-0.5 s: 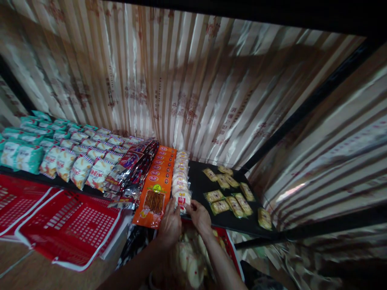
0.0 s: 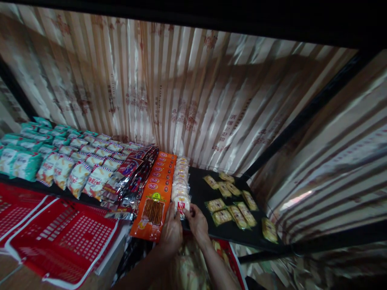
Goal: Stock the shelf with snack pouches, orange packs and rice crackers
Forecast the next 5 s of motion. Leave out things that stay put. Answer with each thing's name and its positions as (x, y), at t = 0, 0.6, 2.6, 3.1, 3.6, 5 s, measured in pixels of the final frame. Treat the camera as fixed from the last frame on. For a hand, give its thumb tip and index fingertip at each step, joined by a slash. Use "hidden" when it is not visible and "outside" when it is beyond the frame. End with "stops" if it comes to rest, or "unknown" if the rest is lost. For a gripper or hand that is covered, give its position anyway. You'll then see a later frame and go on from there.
white rice cracker pack: hidden hidden (201, 264) (193, 257) (194, 241) (183, 208)
left hand: (177, 222)/(180, 209) (179, 226)/(183, 211) (192, 264)/(187, 240) unknown

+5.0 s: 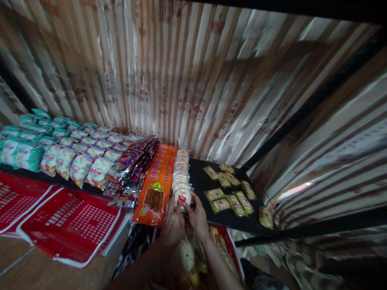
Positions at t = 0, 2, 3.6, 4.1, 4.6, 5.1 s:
small yellow snack packets: (230, 192) (230, 192) (230, 192) (230, 192) (234, 195) (240, 195)
right hand: (186, 202)/(190, 193) (190, 200)/(195, 193) (222, 228)/(216, 221) (208, 179)/(209, 172) (209, 179)/(211, 173) (216, 178)/(216, 173)

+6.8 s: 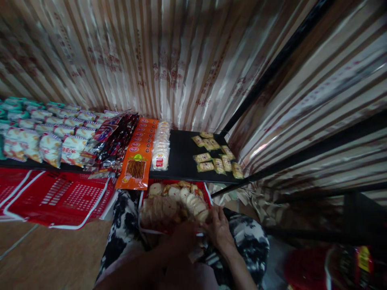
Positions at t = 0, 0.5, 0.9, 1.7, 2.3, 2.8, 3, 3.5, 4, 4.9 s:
white rice cracker pack: hidden (202, 222) (197, 195) (198, 166) (191, 140) (181, 128) (178, 129) stops
left hand: (194, 235)/(203, 232) (196, 224)/(200, 224) (187, 193)/(188, 194) (192, 155)/(191, 160) (187, 140)/(189, 136) (183, 129)/(184, 130) (182, 129)/(183, 129) (183, 130)/(186, 129) (197, 160)/(199, 154) (195, 216)/(197, 213)
right hand: (206, 222)/(208, 206) (209, 218)/(205, 208) (206, 200)/(203, 190) (204, 166)/(201, 164) (194, 140)/(193, 145) (185, 131)/(184, 131) (183, 130)/(182, 130) (185, 131)/(186, 129) (195, 159)/(193, 152) (209, 217)/(203, 202)

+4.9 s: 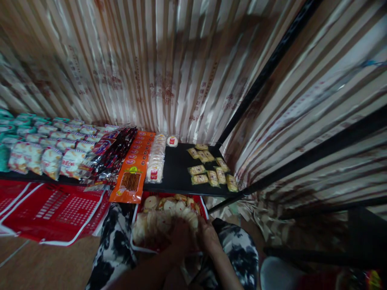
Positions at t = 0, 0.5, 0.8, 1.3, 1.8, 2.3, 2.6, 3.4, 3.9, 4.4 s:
white rice cracker pack: hidden (186, 210) (185, 202) (186, 190) (185, 179) (180, 153) (176, 149) (174, 145) stops
left hand: (189, 232)/(192, 228) (180, 207)/(183, 212) (178, 208)/(184, 209) (176, 198)/(181, 198) (177, 171)/(183, 169) (178, 159)/(181, 149) (178, 158)/(178, 149) (177, 150)/(175, 146) (189, 176)/(191, 164) unknown
right hand: (204, 233)/(198, 216) (190, 215)/(189, 214) (191, 198)/(187, 198) (190, 188)/(195, 178) (189, 177)/(188, 176) (183, 152)/(182, 152) (180, 148)/(180, 148) (178, 145)/(181, 145) (191, 162)/(189, 160) (201, 223)/(200, 219)

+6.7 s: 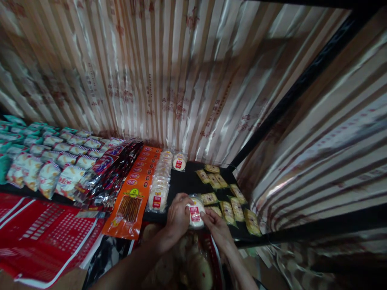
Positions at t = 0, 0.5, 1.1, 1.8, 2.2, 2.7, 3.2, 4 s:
white rice cracker pack: (195, 213) (186, 175) (181, 168) stops
white rice cracker pack: hidden hidden hidden hidden hidden (202, 267) (200, 275) (209, 259)
left hand: (185, 209)/(193, 203) (188, 181)/(185, 175) (184, 174)/(183, 171) (185, 174)/(182, 170) (193, 196)/(197, 190) (200, 277)/(205, 269) unknown
right hand: (201, 212)/(200, 211) (191, 179)/(190, 180) (186, 173)/(185, 172) (187, 174)/(187, 171) (194, 196)/(192, 191) unknown

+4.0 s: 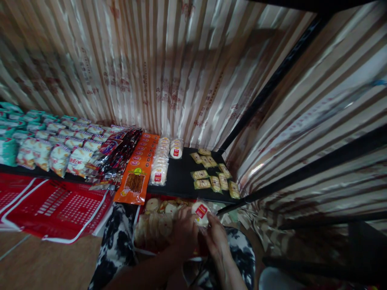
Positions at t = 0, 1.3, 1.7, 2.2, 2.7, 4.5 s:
white rice cracker pack: (201, 213) (187, 167) (182, 157) (178, 154) (177, 152) (177, 156)
left hand: (193, 224)/(199, 218) (187, 179)/(192, 173) (185, 173)/(185, 163) (180, 168)/(180, 161) (182, 166)/(181, 159) (194, 236)/(197, 227)
right hand: (207, 213)/(207, 212) (191, 172)/(192, 171) (186, 160)/(186, 161) (182, 158)/(181, 159) (182, 157)/(181, 155) (195, 223)/(193, 225)

